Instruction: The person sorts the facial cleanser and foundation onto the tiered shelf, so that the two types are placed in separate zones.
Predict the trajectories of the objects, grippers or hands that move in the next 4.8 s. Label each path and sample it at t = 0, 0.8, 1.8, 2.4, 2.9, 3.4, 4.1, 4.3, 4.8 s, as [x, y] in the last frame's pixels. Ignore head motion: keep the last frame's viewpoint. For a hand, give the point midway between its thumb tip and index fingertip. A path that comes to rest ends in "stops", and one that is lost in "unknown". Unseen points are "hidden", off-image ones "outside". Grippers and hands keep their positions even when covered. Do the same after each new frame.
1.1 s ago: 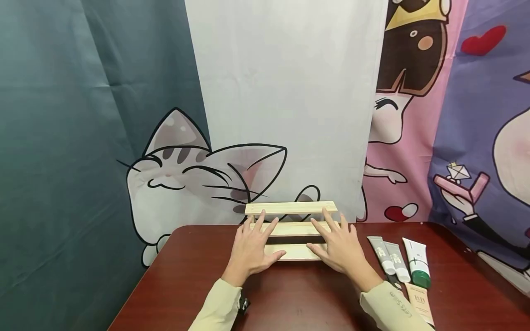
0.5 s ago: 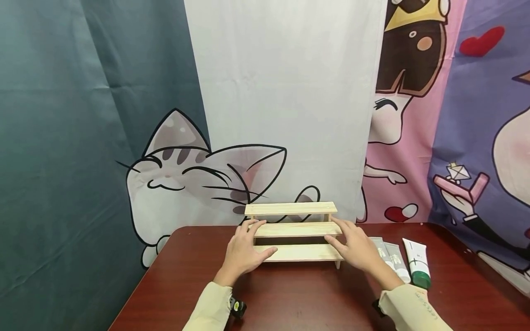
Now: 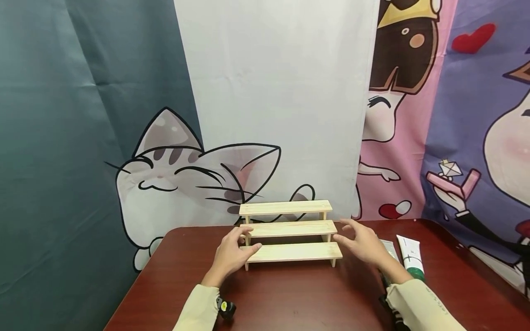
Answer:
gray facial cleanser tube: [376, 252] [376, 252] [376, 252] [370, 252] [365, 252] [365, 249] [364, 238] [362, 233] [356, 223]
left hand: [257, 238] [247, 248] [247, 255] stops
right hand: [336, 229] [368, 237] [375, 245] [373, 250] [369, 252] [369, 249] [368, 239] [367, 234] [360, 224]

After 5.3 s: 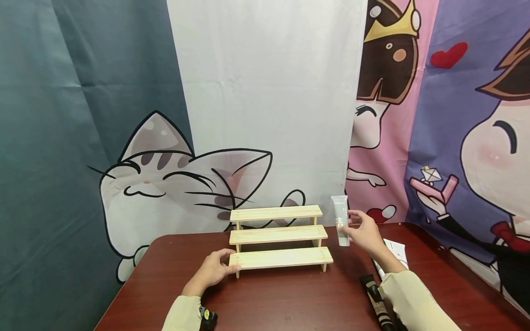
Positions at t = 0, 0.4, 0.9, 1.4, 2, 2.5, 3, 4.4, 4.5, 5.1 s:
gray facial cleanser tube: [341, 220] [334, 217] [328, 215] [321, 213] [312, 209] [305, 207] [298, 203] [279, 201] [279, 202] [270, 202]
right hand: [344, 221] [337, 218] [329, 216] [322, 214] [314, 210] [307, 208] [301, 204] [282, 202] [280, 202] [271, 203]

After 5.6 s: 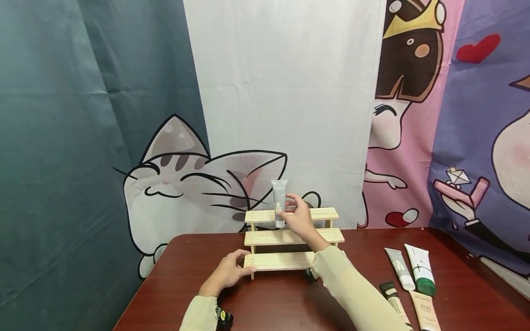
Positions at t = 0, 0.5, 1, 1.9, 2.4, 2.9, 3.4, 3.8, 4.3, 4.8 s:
gray facial cleanser tube: [280, 203] [276, 201] [270, 198] [263, 197] stops
right hand: [281, 203] [277, 201] [271, 198] [264, 198] [262, 197] [261, 197] [261, 199] [262, 201] [276, 203] [286, 205]

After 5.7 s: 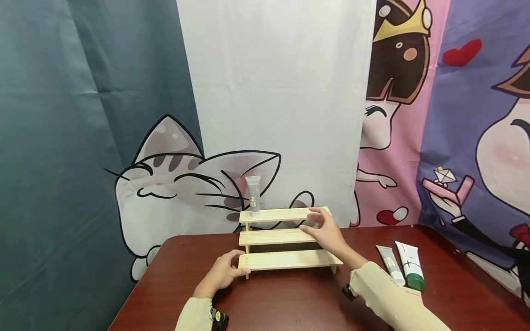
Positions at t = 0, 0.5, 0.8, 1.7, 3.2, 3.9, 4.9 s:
gray facial cleanser tube: [391, 265] [391, 265] [391, 265] [391, 265] [391, 265] [386, 263] [378, 261]
right hand: [304, 218] [318, 224] [327, 227] [358, 237] [389, 255] [388, 260] [379, 261]

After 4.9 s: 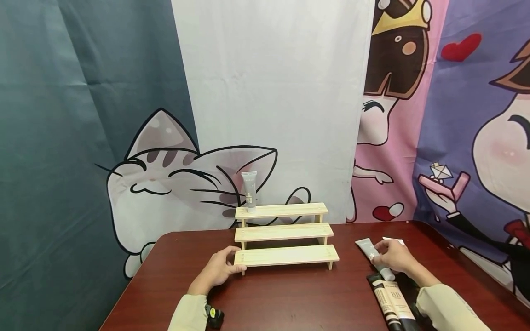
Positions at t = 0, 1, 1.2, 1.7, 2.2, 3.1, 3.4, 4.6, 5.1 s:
gray facial cleanser tube: [374, 258] [360, 235] [355, 230] [343, 221] [330, 214] [314, 209] [310, 207] [292, 198] [286, 195]
right hand: [375, 257] [360, 232] [356, 227] [344, 218] [332, 212] [316, 207] [313, 205] [294, 197] [288, 195]

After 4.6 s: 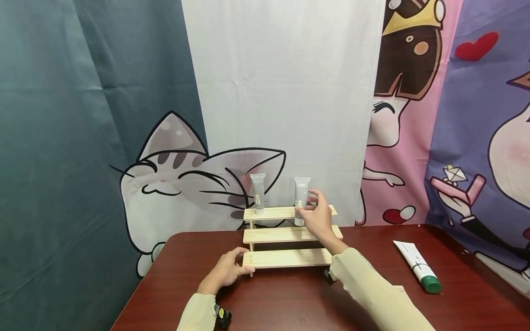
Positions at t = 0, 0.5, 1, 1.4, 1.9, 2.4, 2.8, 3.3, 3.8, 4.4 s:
gray facial cleanser tube: [301, 200] [295, 197] [289, 195] [286, 194] [284, 192] stops
right hand: [302, 199] [296, 196] [290, 194] [287, 193] [284, 191] [283, 191] [281, 192] [280, 194] [281, 194] [288, 199]

